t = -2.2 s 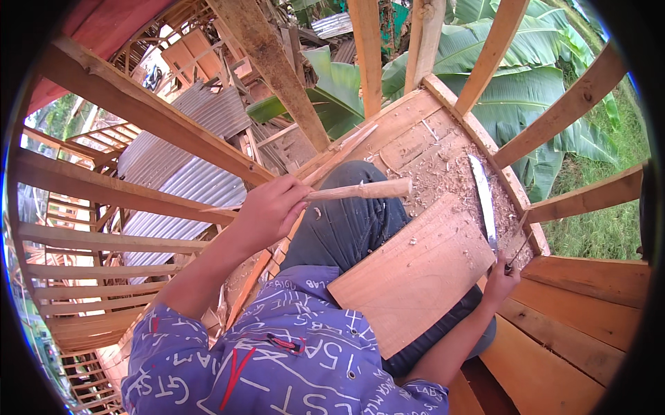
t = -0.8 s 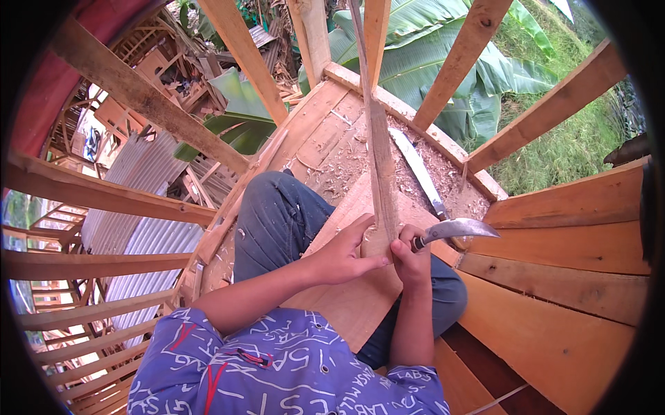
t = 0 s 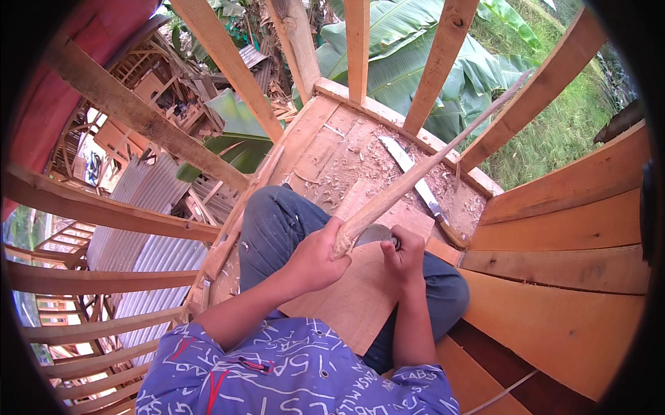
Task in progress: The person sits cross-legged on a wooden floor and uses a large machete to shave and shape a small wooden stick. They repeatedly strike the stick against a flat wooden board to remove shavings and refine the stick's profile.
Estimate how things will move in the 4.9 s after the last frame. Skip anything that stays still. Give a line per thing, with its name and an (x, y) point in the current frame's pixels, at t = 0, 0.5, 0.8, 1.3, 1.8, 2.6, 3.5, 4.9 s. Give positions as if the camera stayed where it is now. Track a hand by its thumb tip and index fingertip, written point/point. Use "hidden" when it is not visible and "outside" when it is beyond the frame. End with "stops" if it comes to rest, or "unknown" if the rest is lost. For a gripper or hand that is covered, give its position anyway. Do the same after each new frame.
long tapered wooden stick: (421, 171) (405, 180) (386, 180) (392, 188) (376, 186) (380, 200) (389, 208) (370, 201)
curved knife with dark handle: (378, 233) (376, 236) (384, 227) (367, 239) (370, 230) (373, 232) (393, 229) (347, 235)
left hand: (345, 256)/(342, 227) (332, 270)/(323, 244) (329, 271)/(321, 246) (337, 273)/(330, 248) (338, 272)/(337, 259) (342, 284)/(336, 272) (350, 297)/(355, 286) (317, 284)/(324, 275)
right hand: (376, 242)/(393, 246) (372, 243)/(403, 246) (380, 232)/(410, 242) (378, 234)/(387, 245) (383, 233)/(388, 243) (385, 231)/(389, 243) (407, 232)/(410, 235) (375, 260)/(376, 247)

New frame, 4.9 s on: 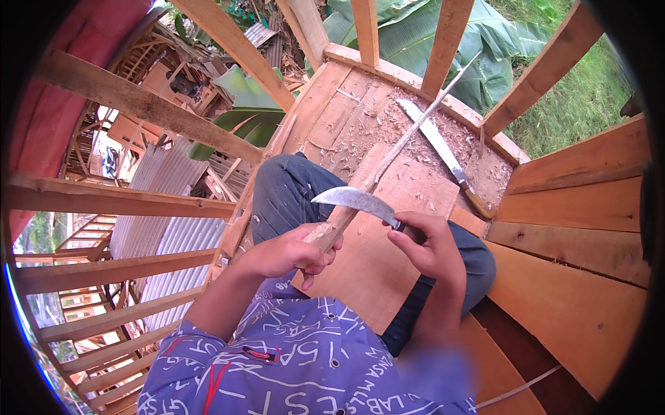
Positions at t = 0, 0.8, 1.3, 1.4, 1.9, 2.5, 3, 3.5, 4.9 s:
curved knife with dark handle: (364, 202) (389, 196) (383, 194) (445, 161) (391, 193) (398, 184) (372, 203) (370, 206) (389, 182)
left hand: (329, 258)/(338, 247) (325, 270)/(339, 252) (327, 257)/(336, 243) (332, 260)/(341, 246) (351, 261)/(351, 245) (350, 258)/(346, 243) (354, 266)/(356, 252) stops
right hand: (395, 230)/(396, 216) (410, 227)/(410, 215) (401, 232)/(401, 220) (435, 200)/(432, 197) (394, 208)/(414, 216) (398, 199)/(420, 212) (384, 203)/(406, 215) (374, 214)/(402, 218) (391, 197)/(410, 214)

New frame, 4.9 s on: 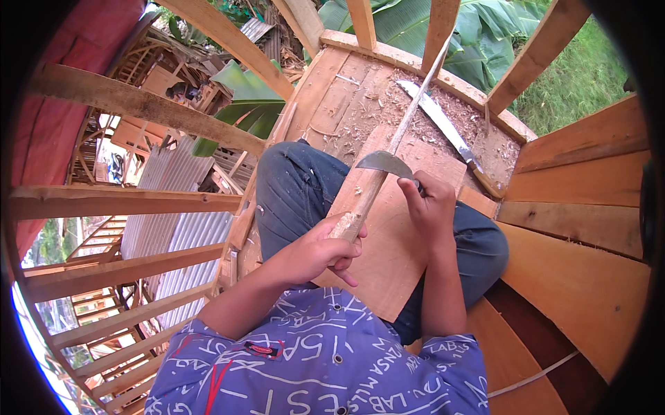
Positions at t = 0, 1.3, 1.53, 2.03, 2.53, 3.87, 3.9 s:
long tapered wooden stick: (393, 145) (403, 145) (393, 146) (397, 148) (399, 146) (406, 155) (407, 154)
curved knife with dark handle: (392, 164) (394, 175) (421, 180) (486, 148) (500, 151) (378, 201) (400, 177)
left hand: (357, 250)/(364, 238) (345, 264)/(357, 243) (342, 265)/(352, 243) (339, 262)/(366, 250) (344, 269)/(356, 252) (352, 266)/(360, 247) (351, 266)/(360, 246)
right hand: (395, 179)/(416, 196) (397, 207)/(410, 212) (418, 211)/(429, 218) (441, 174)/(447, 189) (458, 180)/(464, 194) (397, 218)/(412, 218) (401, 211)/(416, 212)

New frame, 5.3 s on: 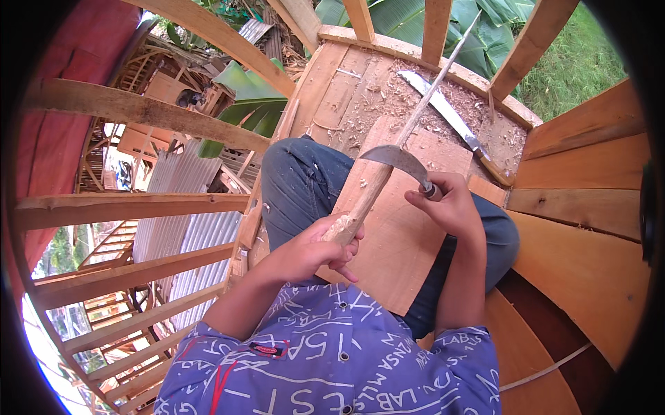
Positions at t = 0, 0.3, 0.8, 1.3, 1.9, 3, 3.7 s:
long tapered wooden stick: (402, 138) (399, 140) (393, 143) (396, 140) (361, 147) (368, 144) (353, 133)
curved knife with dark handle: (405, 162) (393, 175) (377, 187) (389, 168) (517, 147) (459, 89) (419, 115)
left hand: (346, 261)/(360, 242) (350, 262)/(364, 243) (349, 261)/(364, 241) (344, 267)/(359, 246) (320, 257)/(336, 243) (316, 231)/(303, 214) (313, 225)/(303, 214)
right hand: (405, 195)/(425, 202) (397, 212)/(408, 213) (389, 222)/(402, 223) (394, 202)/(407, 208) (492, 152)/(489, 166) (459, 114)/(470, 144) (406, 138)/(435, 156)

